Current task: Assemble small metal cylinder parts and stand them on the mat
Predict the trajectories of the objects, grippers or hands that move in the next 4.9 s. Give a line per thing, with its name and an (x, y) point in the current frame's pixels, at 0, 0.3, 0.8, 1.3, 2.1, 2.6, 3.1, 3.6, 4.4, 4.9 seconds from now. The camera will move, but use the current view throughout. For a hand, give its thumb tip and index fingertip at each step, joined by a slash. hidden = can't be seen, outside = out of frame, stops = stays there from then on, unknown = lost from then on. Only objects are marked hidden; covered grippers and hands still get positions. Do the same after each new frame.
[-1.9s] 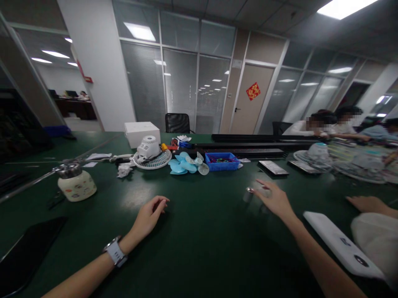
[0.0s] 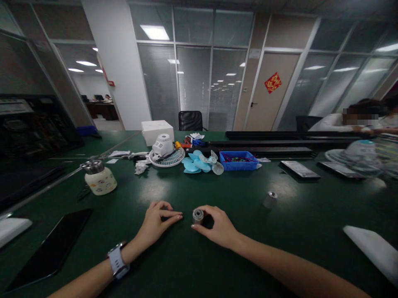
darker metal cylinder: (198, 217) (199, 215) (295, 201) (287, 204) stops
silver metal cylinder: (270, 199) (270, 199) (270, 199) (270, 199) (270, 199) (270, 199) (270, 199) (256, 204) (207, 215) (206, 215)
tiny metal ring: (182, 216) (181, 217) (179, 218) (179, 218) (250, 199) (287, 196) (292, 200) stops
tiny metal ring: (273, 194) (273, 194) (273, 194) (273, 194) (273, 194) (273, 194) (273, 194) (257, 201) (205, 211) (184, 215)
left hand: (178, 217)/(180, 212) (180, 218)/(182, 211) (171, 205)/(176, 203) (165, 207)/(168, 216) (164, 214)/(166, 222) (166, 214)/(168, 222) (167, 215)/(169, 223) (170, 213)/(174, 221) (201, 208)/(203, 206) (181, 218)/(183, 213)
right hand: (194, 228)/(195, 212) (195, 228)/(196, 211) (287, 200)/(292, 195) (283, 204)/(303, 193) (254, 202)/(252, 198) (290, 195)/(287, 195) (278, 199)/(281, 184) (249, 205)/(251, 190) (200, 223)/(203, 199) (200, 223)/(200, 207)

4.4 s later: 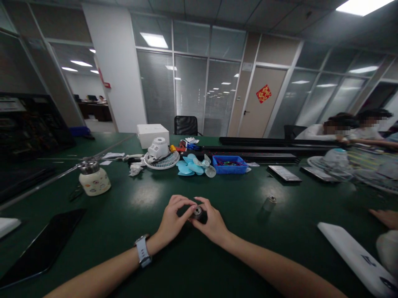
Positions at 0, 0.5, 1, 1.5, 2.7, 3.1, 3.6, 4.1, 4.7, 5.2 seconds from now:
darker metal cylinder: (269, 204) (269, 204) (269, 204) (269, 204) hidden (269, 199) (252, 198) (187, 214) (187, 214) (221, 208)
silver metal cylinder: (198, 214) (197, 213) (241, 199) (251, 196) stops
tiny metal ring: (273, 199) (273, 199) (273, 199) (273, 199) hidden hidden (253, 193) (185, 211) (175, 214) hidden
tiny metal ring: (197, 209) (177, 214) (174, 215) (174, 215) (251, 188) (253, 190) stops
left hand: (193, 206)/(195, 205) (174, 216)/(177, 212) (169, 210)/(174, 207) (161, 204)/(165, 199) (167, 207)/(167, 203) (167, 207)/(167, 203) (171, 207)/(171, 201) (182, 212)/(187, 207) (173, 217)/(175, 214) (173, 216)/(175, 214)
right hand: (192, 221)/(195, 199) (192, 221)/(193, 206) (237, 198)/(235, 192) (194, 216)/(194, 204) (254, 190)/(249, 188) (263, 198)/(267, 187) (244, 203)/(248, 188) (181, 223)/(184, 200) (181, 226)/(183, 206) (216, 214)/(219, 200)

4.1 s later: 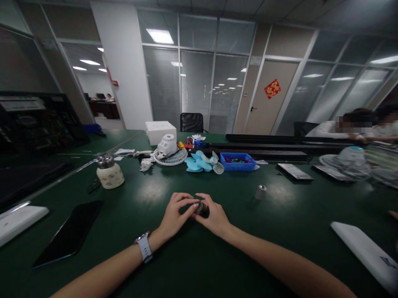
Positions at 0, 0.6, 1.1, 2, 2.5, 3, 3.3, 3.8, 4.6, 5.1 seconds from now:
darker metal cylinder: (199, 208) (199, 208) (232, 203) (251, 199) (294, 191) (283, 200) stops
tiny metal ring: (198, 204) (187, 208) hidden hidden (179, 208) (179, 208) (179, 208) (180, 208) (285, 194) (286, 196)
left hand: (195, 206)/(199, 201) (185, 210)/(186, 208) (186, 209)/(186, 208) (185, 210)/(183, 203) (178, 198)/(177, 195) (176, 195)/(175, 196) (171, 192)/(170, 193) (173, 194)/(171, 194) (173, 197)/(169, 203) (173, 198)/(171, 203)
right hand: (194, 216)/(195, 195) (194, 219)/(195, 200) (227, 209)/(229, 196) (244, 202)/(248, 191) (283, 189)/(292, 184) (276, 200)/(284, 191) (223, 208)/(221, 197) (178, 212)/(180, 202) (285, 192)/(286, 193) (265, 192)/(270, 181)

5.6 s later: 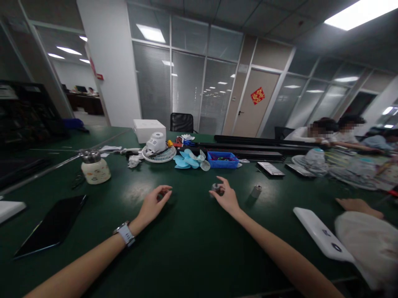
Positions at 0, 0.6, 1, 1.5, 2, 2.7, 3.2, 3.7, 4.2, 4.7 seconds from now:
darker metal cylinder: (256, 191) (256, 191) (256, 191) (256, 191) (256, 191) (256, 191) (257, 191) (258, 191) (259, 191) (189, 201)
silver metal cylinder: (216, 189) (190, 194) (188, 194) (219, 189) (241, 185) stops
tiny metal ring: (259, 187) (259, 187) (259, 187) (259, 187) (259, 187) (259, 187) hidden hidden hidden (189, 195)
tiny metal ring: (216, 185) (189, 190) (167, 197) (166, 197) (166, 197) (215, 184) (242, 178) stops
left hand: (170, 193)/(171, 188) (189, 190)/(189, 186) (168, 196)/(165, 189) (164, 192)/(164, 187) (153, 192)/(156, 199) (155, 193)/(154, 201) (155, 194)/(155, 202) (155, 195)/(155, 202) (156, 196)/(158, 202) (184, 197)/(188, 188)
right hand: (212, 191)/(217, 177) (185, 200)/(189, 182) (184, 201)/(185, 188) (215, 190)/(216, 183) (210, 187)/(210, 180) (216, 184)/(216, 182) (244, 177)/(244, 178) (246, 177)/(247, 176) (254, 189)/(257, 188) (183, 206)/(184, 186)

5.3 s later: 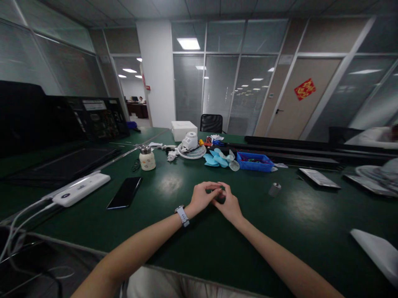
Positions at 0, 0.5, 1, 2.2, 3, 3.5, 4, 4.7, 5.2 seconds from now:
darker metal cylinder: (221, 195) (215, 194) (260, 193) (292, 202) stops
silver metal cylinder: (274, 190) (274, 190) (274, 190) (274, 190) (274, 190) (274, 190) (276, 186) (221, 193) (216, 194)
tiny metal ring: (209, 191) (201, 191) hidden (196, 193) (293, 194) hidden hidden (297, 197) (297, 197)
tiny metal ring: (277, 185) (277, 185) (277, 185) (277, 185) (277, 185) (277, 185) hidden hidden (206, 192)
left hand: (220, 190)/(221, 186) (201, 191)/(200, 185) (202, 194)/(201, 184) (193, 178)/(194, 182) (195, 181)/(194, 184) (196, 182)/(195, 185) (197, 183)/(195, 185) (220, 190)/(221, 188) (207, 191)/(205, 185)
right hand: (213, 199)/(219, 183) (211, 200)/(214, 187) (252, 195)/(258, 187) (196, 193)/(196, 192) (293, 192)/(293, 193) (290, 190)/(295, 185) (273, 184)/(277, 179) (215, 197)/(217, 181) (212, 198)/(217, 185)

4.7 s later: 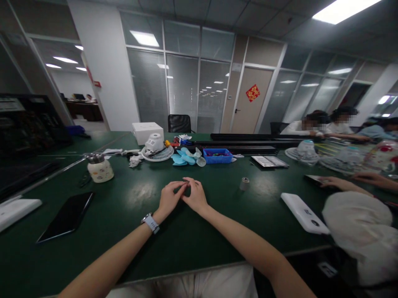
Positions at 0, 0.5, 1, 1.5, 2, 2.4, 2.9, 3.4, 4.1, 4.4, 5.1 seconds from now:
darker metal cylinder: (244, 184) (244, 184) (244, 184) (244, 184) (244, 184) (245, 184) (245, 183) (245, 183) (185, 197) (183, 198) (191, 194)
silver metal cylinder: (187, 190) (182, 191) (211, 180) (231, 178) stops
tiny metal ring: (246, 179) (246, 179) (246, 179) (246, 179) (246, 179) hidden hidden hidden hidden hidden (174, 196)
tiny metal ring: hidden (174, 192) (171, 193) (169, 195) (181, 188) (232, 171) (233, 172) (233, 173) hidden hidden hidden
left hand: (185, 186)/(187, 184) (174, 190)/(172, 185) (175, 196)/(173, 187) (165, 181)/(166, 183) (161, 180)/(164, 185) (163, 181)/(165, 186) (164, 182)/(166, 187) (165, 183)/(166, 187) (180, 192)/(184, 190) (181, 190)/(183, 188) (171, 197)/(172, 196)
right hand: (182, 194)/(183, 179) (179, 196)/(183, 183) (208, 182)/(210, 177) (205, 178)/(206, 172) (183, 187)/(184, 187) (234, 169)/(234, 171) (234, 171)/(237, 169) (243, 187)/(246, 184) (180, 200)/(181, 198) (179, 201)/(180, 197) (186, 197)/(190, 189)

